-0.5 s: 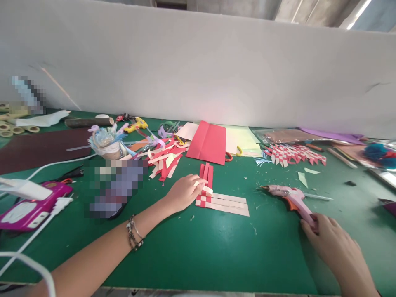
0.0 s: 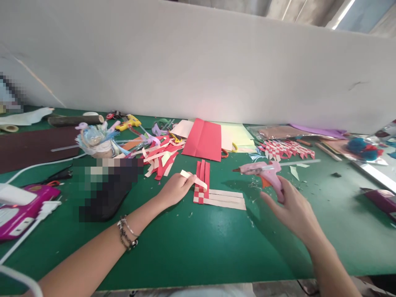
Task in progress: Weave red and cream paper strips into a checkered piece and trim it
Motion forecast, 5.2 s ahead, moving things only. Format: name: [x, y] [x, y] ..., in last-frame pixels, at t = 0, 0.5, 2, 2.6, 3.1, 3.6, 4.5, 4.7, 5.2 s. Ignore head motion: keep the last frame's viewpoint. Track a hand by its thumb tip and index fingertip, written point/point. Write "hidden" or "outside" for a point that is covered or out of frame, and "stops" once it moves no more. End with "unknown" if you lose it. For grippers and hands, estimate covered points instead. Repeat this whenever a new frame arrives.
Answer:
pink hot glue gun: [267, 172] [235, 179] [255, 185] [268, 188] [279, 191] [291, 188] [282, 182] stops
right hand: [263, 193]/[272, 182] [239, 195]/[246, 184] [264, 201]/[266, 191] [276, 206]/[278, 197] [286, 210]/[289, 202] [288, 205]/[294, 203] [181, 182]/[187, 171] [183, 179]/[188, 178] [194, 181]/[189, 179]

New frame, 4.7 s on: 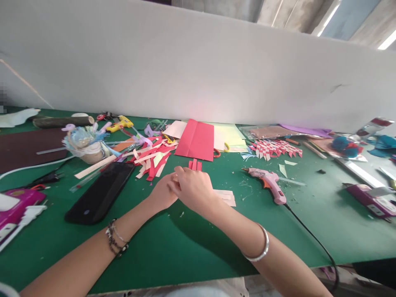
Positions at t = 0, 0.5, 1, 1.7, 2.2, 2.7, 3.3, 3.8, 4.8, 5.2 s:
left hand: [182, 187]/[180, 190] [183, 185]/[180, 191] [182, 191]/[181, 194] [195, 193]/[191, 188] [194, 197]/[194, 187] [193, 196]/[199, 193] [193, 196]/[198, 193] [193, 196]/[198, 193] [193, 196]/[196, 194] [196, 203]/[196, 194]
right hand: [174, 180]/[179, 178] [185, 181]/[180, 180] [182, 189]/[178, 183] [198, 181]/[204, 189] [225, 186]/[223, 188] [232, 190]/[229, 190] [233, 193]/[228, 190] [236, 190]/[231, 191] [220, 196]/[218, 191] [226, 194]/[226, 195]

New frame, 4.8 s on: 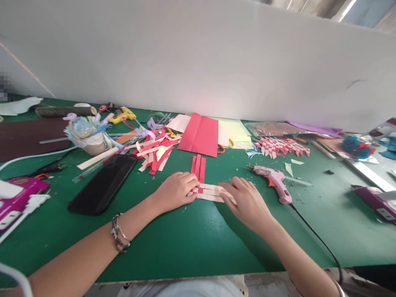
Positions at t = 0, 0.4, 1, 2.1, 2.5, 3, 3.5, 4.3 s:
red and cream woven paper strips: [201, 188] [201, 189] [201, 187] [200, 182] [198, 182] [192, 197] [186, 192] [193, 181]
left hand: [196, 192]/[199, 190] [199, 199]/[198, 189] [195, 197]/[198, 183] [193, 188]/[196, 185] [186, 192]/[195, 190] [177, 212]/[190, 205] [177, 206]/[181, 192] [183, 178]/[184, 174]
right hand: [224, 193]/[221, 188] [230, 191]/[229, 191] [213, 184]/[209, 179] [218, 178]/[206, 175] [242, 176]/[234, 173] [287, 194]/[292, 193] [237, 195]/[226, 186] [218, 187]/[207, 179]

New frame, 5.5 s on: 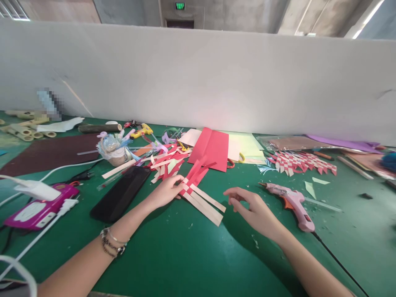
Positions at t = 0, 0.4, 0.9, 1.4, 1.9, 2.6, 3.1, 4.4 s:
red and cream woven paper strips: [192, 187] [199, 195] [198, 185] [192, 156] [156, 137] [148, 134] [205, 176] [205, 199]
pink hot glue gun: [293, 200] [293, 200] [293, 200] [293, 200] [293, 200] [293, 200] [293, 200] [294, 186]
left hand: [189, 185]/[187, 188] [197, 193]/[188, 192] [199, 183]/[191, 189] [185, 150]/[185, 154] [150, 130]/[150, 129] [147, 132]/[145, 135] [206, 170]/[199, 177] [214, 190]/[213, 190]
right hand: [233, 200]/[224, 197] [233, 198]/[226, 198] [248, 187]/[240, 189] [253, 183]/[246, 182] [229, 227]/[226, 240] [266, 222]/[273, 236] [252, 199]/[250, 205] [302, 197]/[307, 205]

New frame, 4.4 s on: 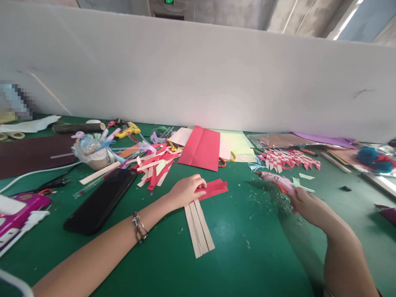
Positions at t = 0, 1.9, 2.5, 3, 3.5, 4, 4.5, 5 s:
pink hot glue gun: [283, 184] [223, 179] [223, 178] [228, 177] [236, 176] [245, 175] [251, 173] [273, 172]
right hand: [291, 194]/[296, 201] [227, 193]/[230, 183] [228, 192]/[231, 184] [234, 191]/[236, 183] [243, 188]/[244, 182] [251, 187]/[253, 182] [257, 185]/[259, 180] [271, 183]/[278, 180]

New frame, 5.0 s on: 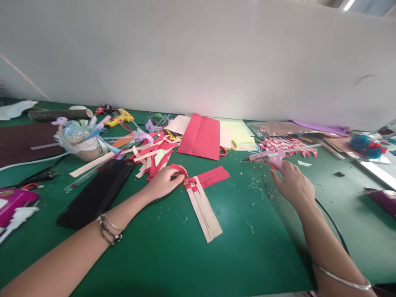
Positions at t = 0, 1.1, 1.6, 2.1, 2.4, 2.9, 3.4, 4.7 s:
pink hot glue gun: [274, 159] [276, 171] stops
left hand: [184, 175]/[186, 182] [192, 188]/[192, 180] [193, 188]/[198, 187] [194, 191]/[198, 190] [193, 190]/[198, 192] [191, 189]/[196, 191] stops
right hand: [272, 170]/[278, 167] [211, 176]/[210, 171] [221, 172]/[218, 173] [222, 173]/[217, 173] [221, 173]/[217, 173] [221, 173]/[218, 174] [225, 172]/[221, 171] [220, 181]/[206, 180]

